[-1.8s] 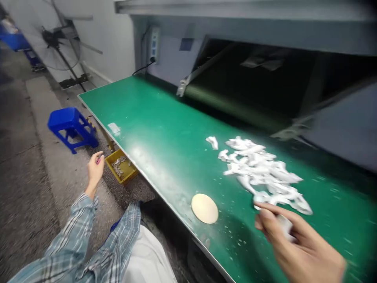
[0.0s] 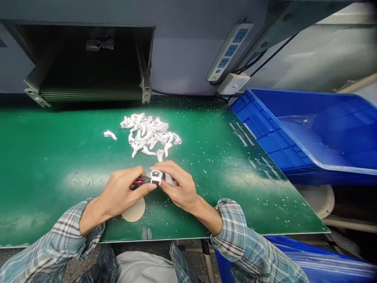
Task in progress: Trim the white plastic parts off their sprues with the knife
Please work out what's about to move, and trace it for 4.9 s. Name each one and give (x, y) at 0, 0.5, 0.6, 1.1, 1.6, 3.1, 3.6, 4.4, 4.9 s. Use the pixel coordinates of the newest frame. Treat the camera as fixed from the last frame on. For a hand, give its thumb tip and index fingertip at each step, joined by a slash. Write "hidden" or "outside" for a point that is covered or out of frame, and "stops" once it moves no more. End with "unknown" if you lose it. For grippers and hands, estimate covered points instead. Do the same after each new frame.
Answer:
pink-handled craft knife: (139, 182) (142, 185) (142, 187) (130, 176) (121, 176) (140, 174) (132, 175) (134, 171) (124, 179)
handful of white plastic parts: (170, 179) (172, 183) (173, 183) (165, 179) (166, 174) (161, 176) (157, 180) (159, 184) (161, 179)
white plastic part: (156, 177) (157, 180) (157, 182) (152, 177) (154, 174) (155, 172) (152, 168) (150, 172) (151, 175)
left hand: (152, 182)/(139, 187) (155, 186)/(142, 193) (155, 186)/(142, 195) (143, 172)/(141, 175) (148, 176)/(129, 178) (145, 176)/(143, 175) (142, 169)/(136, 170) (148, 180)/(139, 173) (151, 187)/(134, 183)
right hand: (156, 178)/(150, 170) (158, 178)/(153, 173) (159, 178)/(153, 173) (147, 185)/(147, 174) (149, 178)/(150, 175) (157, 166)/(148, 167) (153, 171)/(146, 166) (154, 171)/(145, 171) (156, 175)/(147, 173)

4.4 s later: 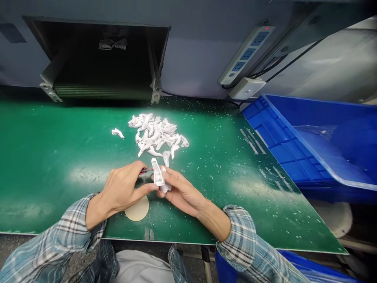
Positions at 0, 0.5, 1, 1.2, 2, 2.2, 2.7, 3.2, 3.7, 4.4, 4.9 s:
pink-handled craft knife: (141, 171) (130, 177) (110, 142) (106, 132) (149, 184) (148, 186) (148, 187) (137, 178) (126, 173) (140, 174) (147, 179)
handful of white plastic parts: (166, 186) (168, 180) (169, 182) (168, 177) (179, 185) (178, 187) (178, 187) (173, 184) (175, 180) (178, 182) (176, 184)
white plastic part: (157, 173) (158, 176) (167, 167) hidden hidden hidden hidden hidden hidden hidden hidden
white plastic part: (118, 133) (118, 133) (118, 133) (116, 132) (166, 185) (166, 187) (164, 187) (157, 178) (161, 178) (162, 173) (164, 173)
left hand: (155, 181)/(145, 172) (158, 188)/(140, 182) (122, 143)/(118, 140) (114, 132)/(110, 130) (159, 188)/(147, 187) (159, 189)/(146, 192) (159, 190)/(144, 195) (150, 176)/(148, 178) (152, 179)/(135, 179) (149, 176)/(144, 178) (151, 181)/(154, 179)
right hand: (162, 172)/(152, 171) (164, 176)/(154, 173) (170, 169)/(159, 165) (173, 161)/(168, 165) (158, 183)/(156, 179) (159, 183)/(156, 180) (158, 185)/(154, 180) (153, 185)/(153, 174) (156, 179)/(158, 177) (164, 170)/(156, 170) (167, 167)/(157, 170)

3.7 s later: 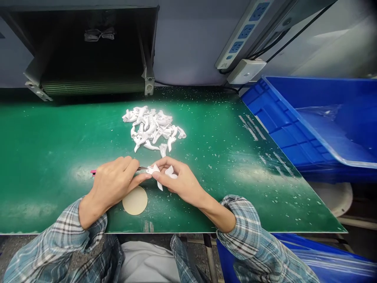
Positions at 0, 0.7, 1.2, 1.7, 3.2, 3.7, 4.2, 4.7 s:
pink-handled craft knife: (121, 170) (135, 169) (142, 174) (125, 171) (140, 169) (136, 188) (128, 143) (126, 154)
handful of white plastic parts: (170, 173) (173, 175) (171, 177) (168, 179) (167, 181) (168, 182) (173, 168) (168, 170)
white plastic part: (154, 171) (156, 166) (157, 166) (154, 168) (148, 170) (148, 176) hidden hidden
left hand: (147, 173)/(131, 175) (143, 171)/(140, 173) (147, 175)/(149, 173) (140, 168)/(139, 164) (153, 182)/(140, 175) (151, 189)/(134, 195) (137, 144)/(134, 137) (135, 154)/(136, 139)
right hand: (150, 173)/(153, 171) (157, 164)/(151, 164) (161, 160)/(152, 164) (159, 161)/(148, 164) (156, 170)/(146, 167) (156, 176)/(145, 172) (169, 150)/(167, 156) (154, 164)/(150, 157)

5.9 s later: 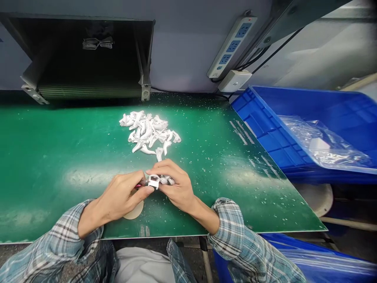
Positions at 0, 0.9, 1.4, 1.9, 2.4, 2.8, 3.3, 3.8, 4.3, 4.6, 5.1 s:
pink-handled craft knife: (139, 185) (129, 178) (117, 176) (119, 176) (140, 177) (139, 177) (125, 167) (124, 165) (135, 169) (134, 172) (129, 185)
white plastic part: (154, 182) (146, 174) (149, 172) (149, 172) (154, 170) (153, 170) (148, 172) (144, 174) (147, 170) (147, 171) (148, 173)
left hand: (149, 185)/(138, 191) (140, 173)/(140, 176) (144, 176)/(128, 177) (144, 176)/(130, 181) (143, 178)/(146, 177) (143, 177)/(144, 176) (135, 168)/(132, 166) (131, 167)/(137, 160) (148, 183)/(138, 172) (149, 183)/(136, 177) (144, 184)/(128, 192)
right hand: (153, 178)/(146, 174) (145, 182)/(143, 171) (148, 176)/(149, 173) (148, 176)/(148, 173) (156, 166)/(152, 170) (155, 165)/(152, 172) (151, 169)/(144, 168) (151, 174)/(141, 172) (153, 171)/(144, 171) (152, 172)/(144, 171) (153, 175)/(143, 170)

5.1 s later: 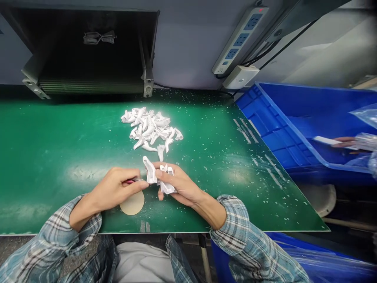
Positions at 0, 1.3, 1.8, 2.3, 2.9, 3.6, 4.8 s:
pink-handled craft knife: (130, 181) (138, 176) (141, 180) (131, 174) (118, 169) (137, 164) (125, 166)
white plastic part: hidden (155, 173) (156, 177) (149, 168) (151, 168) (155, 165) (153, 168)
left hand: (145, 180)/(129, 188) (150, 177)/(141, 179) (153, 182)/(140, 188) (143, 171)/(143, 172) (146, 172)/(129, 172) (140, 169)/(142, 170) (136, 163)/(135, 161)
right hand: (154, 172)/(145, 167) (155, 170)/(151, 166) (155, 174)/(152, 168) (148, 177)/(148, 168) (151, 173)/(149, 170) (158, 163)/(149, 164) (154, 163)/(145, 169)

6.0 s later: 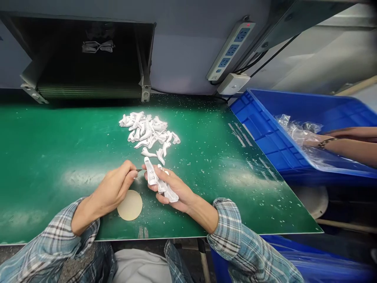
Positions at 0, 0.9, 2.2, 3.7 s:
pink-handled craft knife: (133, 171) (137, 177) (135, 175) (132, 179)
handful of white plastic parts: (167, 189) (167, 189) (163, 181) (163, 179)
white plastic part: hidden hidden (153, 165) (148, 175)
left hand: (135, 172)/(134, 179) (151, 190)/(132, 186) (144, 171)/(141, 172) (143, 179)/(141, 177)
right hand: (154, 167)/(144, 170) (152, 173)/(142, 174) (150, 170)/(149, 163) (149, 181)/(148, 174)

